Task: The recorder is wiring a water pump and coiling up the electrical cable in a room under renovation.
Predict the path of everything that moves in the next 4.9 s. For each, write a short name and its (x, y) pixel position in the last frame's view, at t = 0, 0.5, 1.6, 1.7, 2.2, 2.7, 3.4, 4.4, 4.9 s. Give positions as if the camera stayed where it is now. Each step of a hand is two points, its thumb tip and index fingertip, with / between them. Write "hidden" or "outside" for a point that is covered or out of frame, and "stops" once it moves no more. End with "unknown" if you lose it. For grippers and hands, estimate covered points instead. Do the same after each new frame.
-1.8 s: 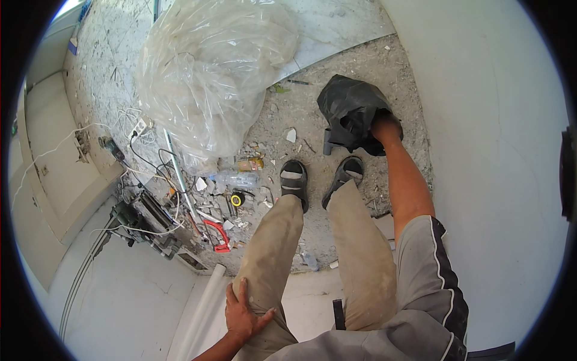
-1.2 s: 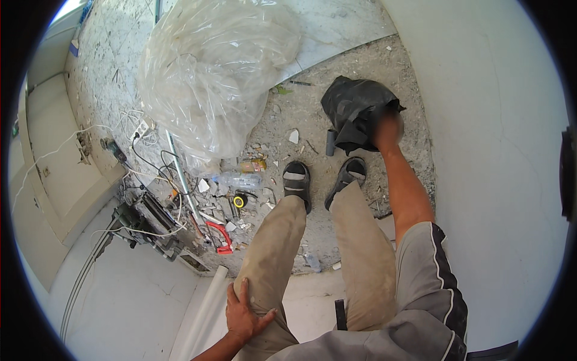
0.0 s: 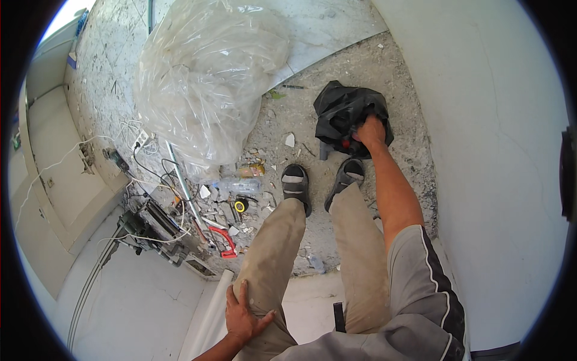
black plastic bag: (348, 116) (348, 115) (348, 115) (348, 115) (350, 116) (357, 120) stops
metal pincers with yellow-handled tool: hidden hidden hidden hidden hidden hidden hidden (467, 251) (405, 280)
right hand: (359, 123)/(364, 120) (351, 132)/(355, 130) (368, 139)/(371, 136) (370, 131)/(371, 127) (372, 132)/(372, 131) (375, 134)/(375, 132) (379, 143)/(379, 143) (463, 235)/(470, 215) (408, 286)/(416, 287)

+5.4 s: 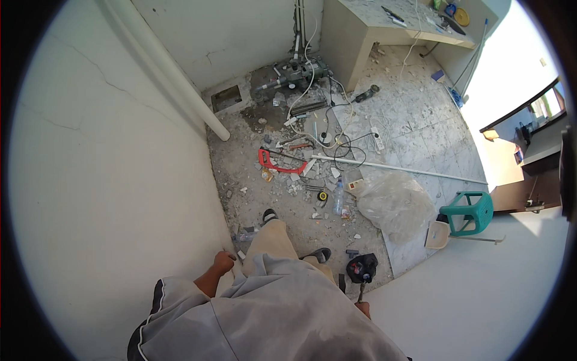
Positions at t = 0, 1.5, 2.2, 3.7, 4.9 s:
metal pincers with yellow-handled tool: (362, 292) (335, 185) (297, 120) (262, 77) (253, 71)
left hand: (233, 259)/(235, 258) (97, 53)/(104, 39) (128, 1)/outside (242, 55)/(245, 57) (240, 45)/(238, 47)
right hand: (353, 307)/(353, 310) (334, 199)/(339, 203) (288, 132)/(292, 137) (251, 78)/(255, 83) (239, 70)/(243, 73)

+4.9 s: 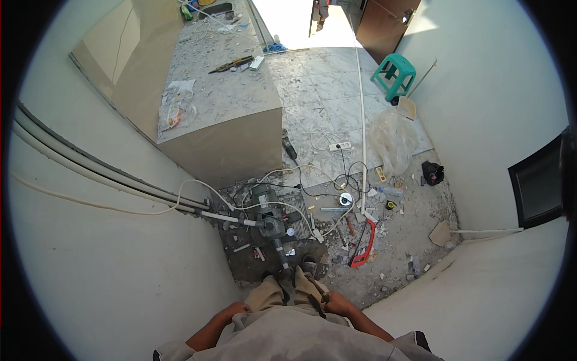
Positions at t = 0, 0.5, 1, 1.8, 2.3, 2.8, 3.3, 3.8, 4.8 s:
metal pincers with yellow-handled tool: (318, 290) (331, 283) (335, 281) (335, 281) (330, 281) (315, 277) (318, 266) (319, 271) (319, 287)
left hand: (251, 314)/(251, 316) (270, 321)/(267, 323) (276, 323)/(272, 326) (279, 329)/(274, 333) (280, 328)/(274, 333) (271, 321)/(268, 321) (267, 310)/(267, 306) (268, 313)/(268, 311) (261, 324)/(257, 324)
right hand: (325, 307)/(322, 302) (341, 297)/(338, 295) (344, 295)/(341, 291) (344, 294)/(341, 290) (339, 292)/(341, 288) (325, 287)/(327, 284) (326, 281)/(324, 276) (327, 286)/(328, 281) (324, 302)/(327, 300)

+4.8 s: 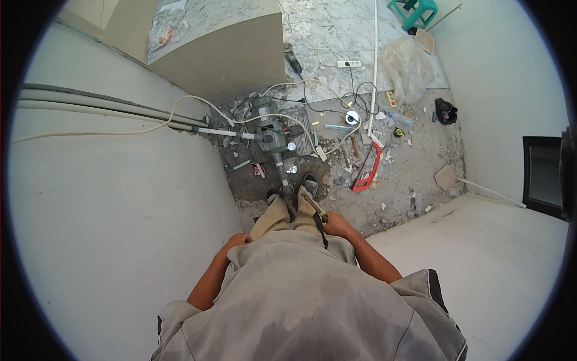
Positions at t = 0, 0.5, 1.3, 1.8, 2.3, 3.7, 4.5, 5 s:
metal pincers with yellow-handled tool: (316, 208) (308, 215) (314, 224) (322, 230) (317, 228) (402, 200) (401, 206) (395, 204)
left hand: (254, 247)/(250, 246) (243, 246)/(240, 245) (244, 247)/(240, 247) (241, 246)/(239, 246) (243, 250)/(242, 250) (322, 252)/(316, 257) (332, 256)/(324, 260) (325, 265)/(319, 268)
right hand: (320, 225)/(323, 223) (312, 233)/(314, 223) (317, 242)/(317, 235) (320, 248)/(322, 238) (314, 247)/(317, 238) (399, 216)/(400, 213) (399, 221)/(402, 218) (394, 218)/(396, 216)

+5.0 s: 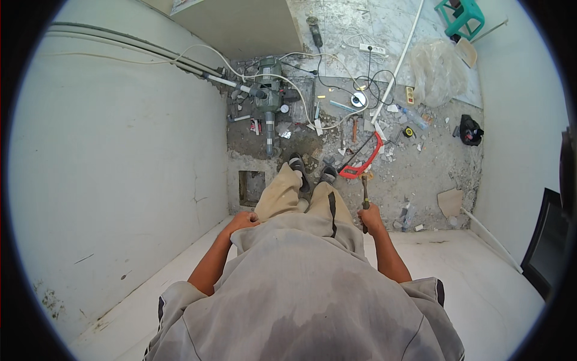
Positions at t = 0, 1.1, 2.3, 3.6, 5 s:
metal pincers with yellow-handled tool: (365, 196) (289, 178) (283, 148) (331, 106) (345, 99)
white electrical cable: (274, 76) (274, 76) (274, 76) (274, 76) (250, 83)
left hand: (261, 224)/(255, 225) (207, 186)/(203, 185) (203, 167)/(198, 167) (225, 91)/(222, 88) (218, 67)/(221, 67)
right hand: (359, 211)/(362, 210) (283, 199)/(287, 192) (271, 161)/(274, 161) (321, 115)/(324, 115) (331, 101)/(335, 104)

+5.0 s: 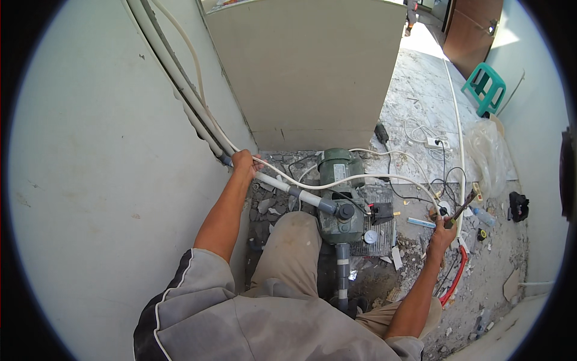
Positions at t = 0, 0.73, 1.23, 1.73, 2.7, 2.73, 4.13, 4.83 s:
metal pincers with yellow-handled tool: (461, 209) (451, 201) (444, 192) (449, 187) (454, 197) (451, 195) (426, 227) (432, 234)
white electrical cable: (316, 187) (309, 189) (319, 193) (328, 188) (333, 194) (330, 194) (395, 190) (371, 145)
left hand: (247, 150)/(250, 153) (241, 151)/(244, 155) (220, 70)/(204, 44) (168, 47)/(164, 40) (175, 54)/(174, 49) (179, 57)/(177, 51) (394, 191)/(390, 188) (344, 139)/(340, 137)
right hand: (441, 215)/(444, 219) (431, 210)/(435, 212) (424, 206)/(431, 206) (430, 193)/(436, 193) (433, 206)/(438, 208) (431, 206)/(435, 207) (421, 242)/(427, 235) (425, 241)/(436, 232)

